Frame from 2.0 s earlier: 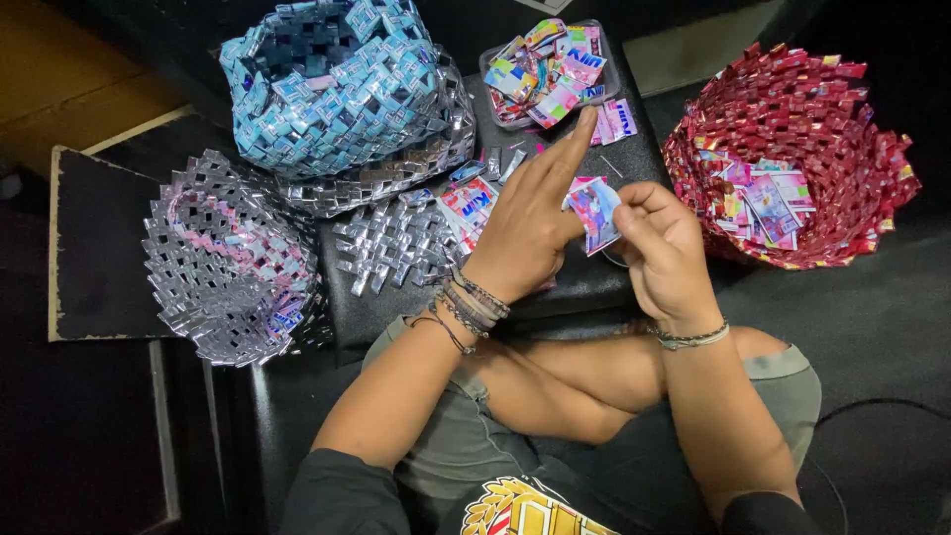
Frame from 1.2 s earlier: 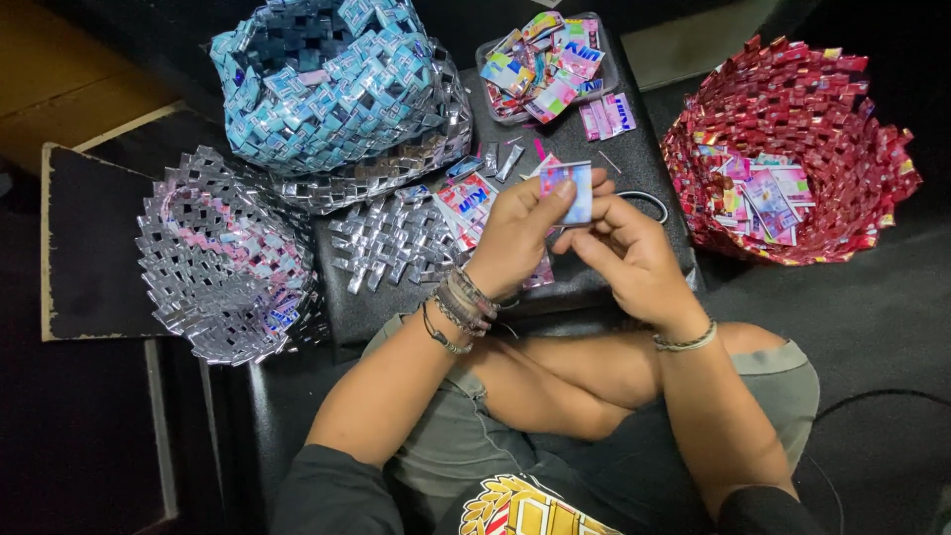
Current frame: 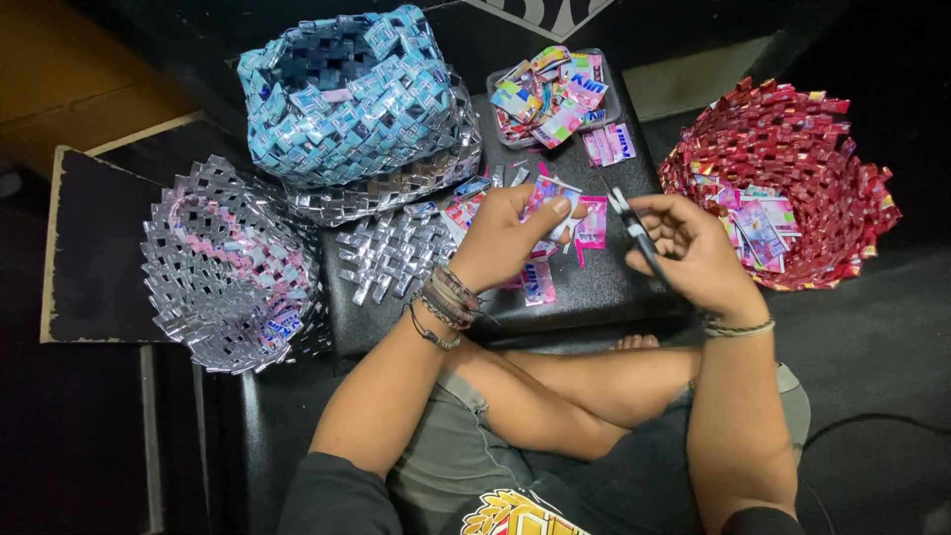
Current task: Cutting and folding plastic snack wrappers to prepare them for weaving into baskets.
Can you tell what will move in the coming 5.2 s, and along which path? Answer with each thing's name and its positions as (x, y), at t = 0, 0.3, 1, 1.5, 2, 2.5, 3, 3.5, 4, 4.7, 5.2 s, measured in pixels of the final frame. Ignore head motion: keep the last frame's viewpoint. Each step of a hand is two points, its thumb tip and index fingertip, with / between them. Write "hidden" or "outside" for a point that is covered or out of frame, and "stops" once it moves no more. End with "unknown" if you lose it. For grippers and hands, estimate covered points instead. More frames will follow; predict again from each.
pink and blue Klin plastic wrapper: (553, 205) (556, 211) (559, 218) (561, 222) (559, 209) (553, 194) (580, 191) (636, 230) (635, 245) (632, 236) (619, 231)
black and white handled scissors: (632, 227) (623, 237) (621, 245) (620, 249) (627, 243) (586, 235) (597, 244) stops
left hand: (569, 197)/(567, 224) (575, 209)/(568, 241) (572, 223)/(558, 253) (583, 232)/(539, 252) (573, 219)/(569, 240) (575, 208)/(581, 199) (550, 218)/(611, 170) (627, 245)/(639, 231) (631, 257)/(655, 232) (619, 247)/(621, 227) (599, 227)/(599, 225)
right hand: (629, 260)/(633, 199) (637, 290)/(629, 226) (631, 291)/(623, 232) (629, 291)/(619, 239) (624, 276)/(624, 225) (605, 264)/(604, 228) (609, 249)/(609, 199) (631, 226)/(645, 195) (625, 239)/(626, 229) (637, 236)/(643, 243) (617, 229)/(615, 214)

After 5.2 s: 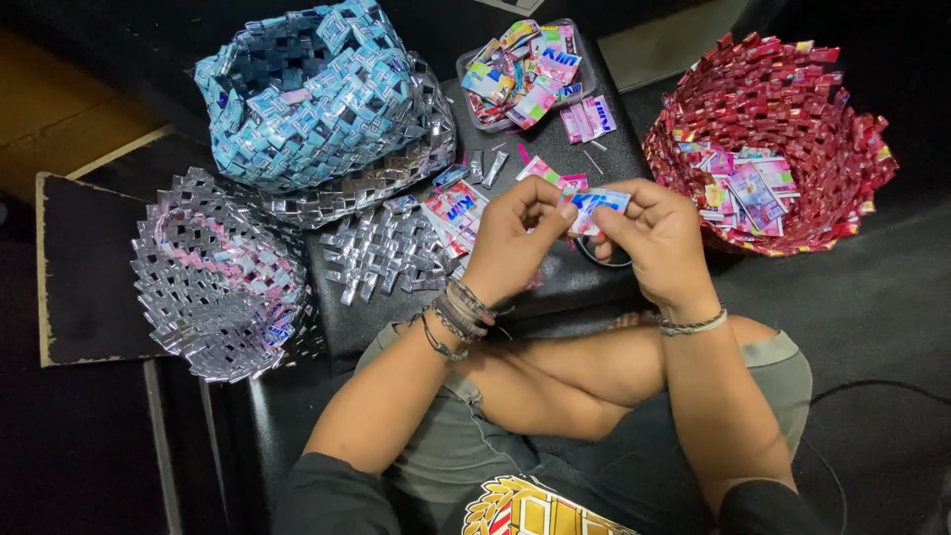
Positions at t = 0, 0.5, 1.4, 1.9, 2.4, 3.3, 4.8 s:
right hand: (595, 208)/(593, 192) (616, 207)/(607, 192) (600, 211)/(594, 188) (605, 200)/(604, 188) (599, 200)/(598, 198) (604, 196)/(603, 198) (618, 192)/(617, 205)

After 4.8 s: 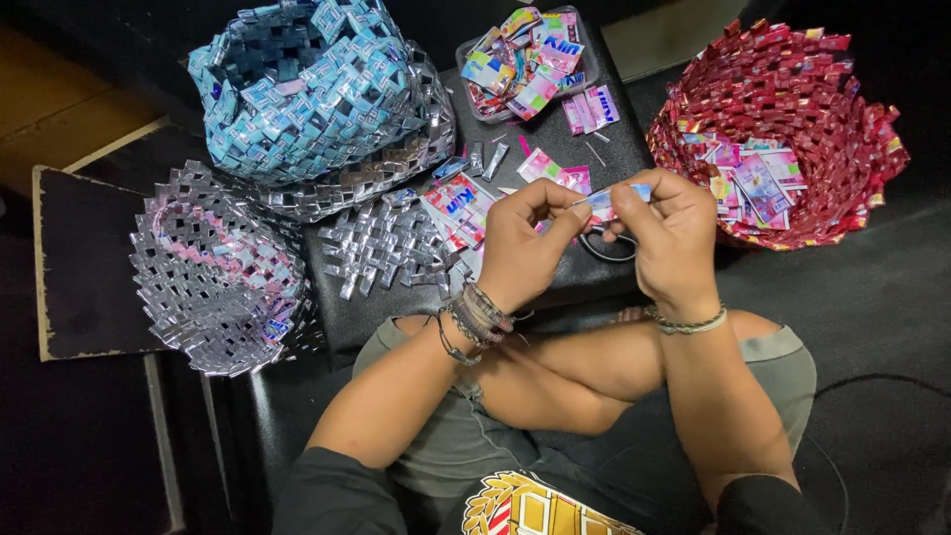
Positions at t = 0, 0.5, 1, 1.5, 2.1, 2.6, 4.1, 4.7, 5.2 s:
pink and blue Klin plastic wrapper: (609, 202) (599, 205) (591, 200) (588, 200) (583, 201) (567, 178) (593, 180) (579, 181) (578, 191)
left hand: (585, 209)/(587, 204) (582, 203)/(582, 198) (576, 202)/(577, 198) (566, 194)/(568, 195) (568, 195)/(568, 192) (542, 178)/(545, 177) (563, 189)/(574, 191) (563, 195)/(561, 193) (568, 196)/(570, 200)
right hand: (618, 185)/(617, 198) (608, 188)/(609, 204) (607, 188)/(606, 200) (613, 184)/(608, 194) (610, 184)/(604, 195) (632, 182)/(645, 154) (615, 192)/(628, 165) (594, 199)/(605, 184) (600, 198)/(611, 189)

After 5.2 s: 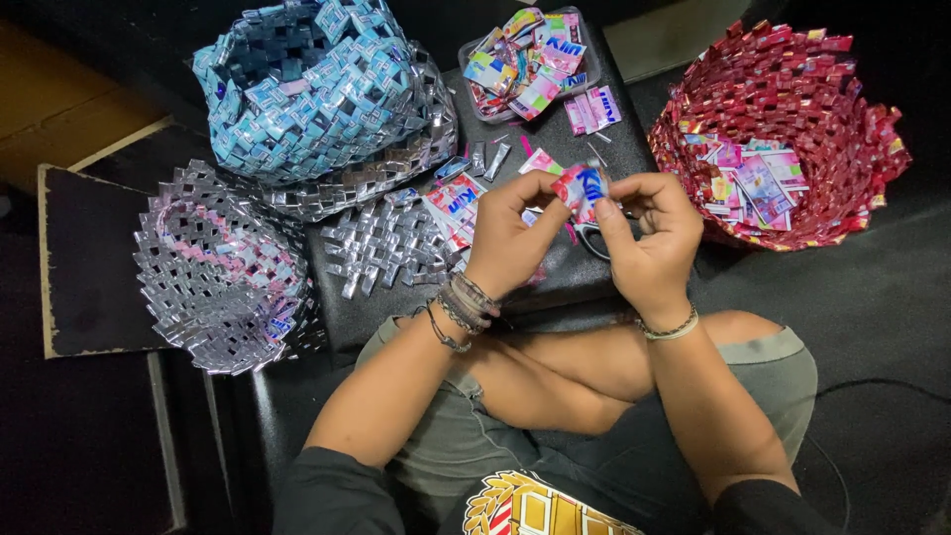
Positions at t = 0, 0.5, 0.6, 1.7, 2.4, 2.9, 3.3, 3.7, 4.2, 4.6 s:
pink and blue Klin plastic wrapper: (581, 190) (585, 192) (587, 196) (576, 241) (574, 267) (577, 300) (572, 296) (584, 287) (573, 216) (570, 208)
left hand: (571, 195)/(573, 199) (561, 191)/(565, 206) (563, 196)/(567, 212) (567, 228)/(553, 228) (573, 253)/(564, 245) (577, 300)/(559, 295) (575, 335)/(545, 281) (587, 291)/(557, 289) (578, 220)/(575, 201) (563, 204)/(562, 194)
right hand: (602, 197)/(613, 188) (609, 199)/(599, 207) (603, 201)/(600, 226) (614, 252)/(630, 216) (610, 264)/(601, 245) (577, 304)/(604, 292) (601, 325)/(613, 302) (587, 285)/(598, 300) (594, 209)/(612, 202) (582, 202)/(581, 196)

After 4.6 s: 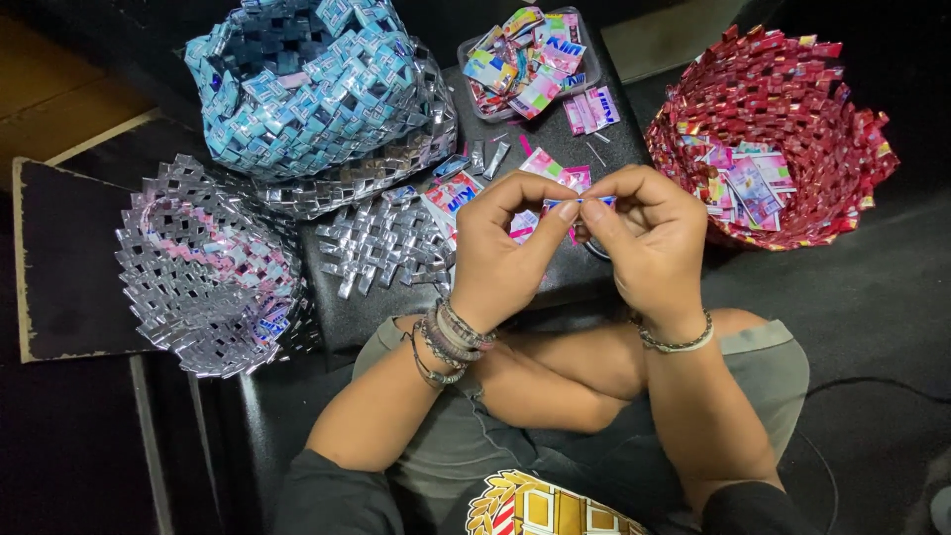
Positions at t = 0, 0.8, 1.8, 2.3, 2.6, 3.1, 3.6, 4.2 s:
pink and blue Klin plastic wrapper: (580, 205) (595, 202) (590, 203) (588, 213) (593, 214) (591, 226) (587, 209) (578, 227)
left hand: (575, 201)/(573, 191) (570, 203)/(576, 203) (577, 207)/(575, 194) (569, 211)/(574, 195) (566, 211)/(577, 201) (559, 220)/(569, 211) (581, 217)/(579, 194) (539, 216)/(555, 203)
right hand: (590, 199)/(589, 193) (611, 201)/(623, 189) (600, 203)/(603, 188) (615, 211)/(608, 193) (625, 214)/(614, 195) (621, 225)/(616, 219) (589, 213)/(586, 194) (609, 220)/(591, 197)

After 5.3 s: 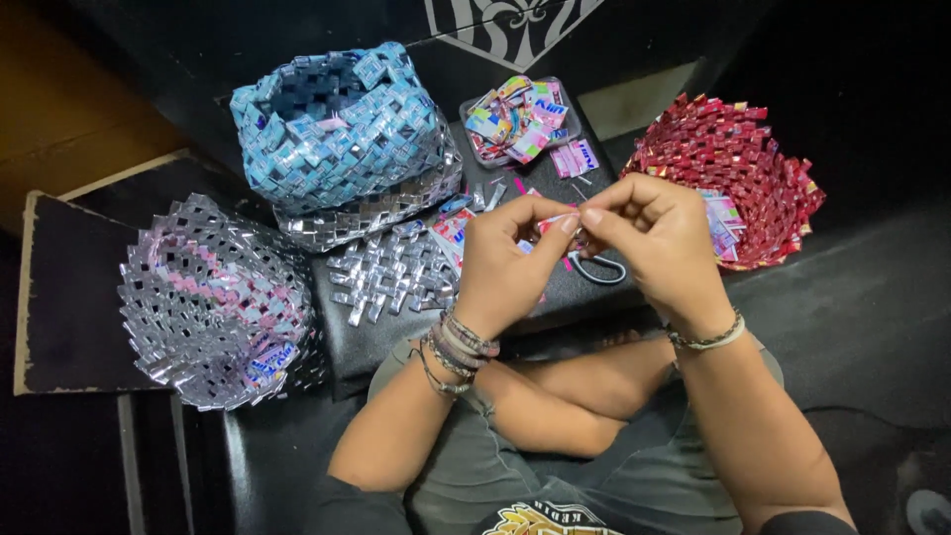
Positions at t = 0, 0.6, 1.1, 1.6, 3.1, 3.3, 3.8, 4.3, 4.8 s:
pink and blue Klin plastic wrapper: (569, 221) (565, 208) (560, 212) (564, 213) (561, 197) (563, 198) (554, 182) (557, 185) (551, 205)
left hand: (573, 217)/(577, 211) (557, 201)/(567, 210) (560, 207)/(564, 206) (554, 201)/(557, 241) (538, 191)/(547, 206) (540, 192)/(545, 207) (547, 201)/(550, 179) (543, 201)/(559, 199) (545, 209)/(561, 212)
right hand: (586, 210)/(585, 207) (571, 203)/(574, 191) (563, 195)/(562, 193) (569, 199)/(568, 190) (579, 182)/(576, 193) (591, 187)/(573, 194) (577, 189)/(571, 171) (584, 189)/(584, 168) (565, 200)/(566, 180)

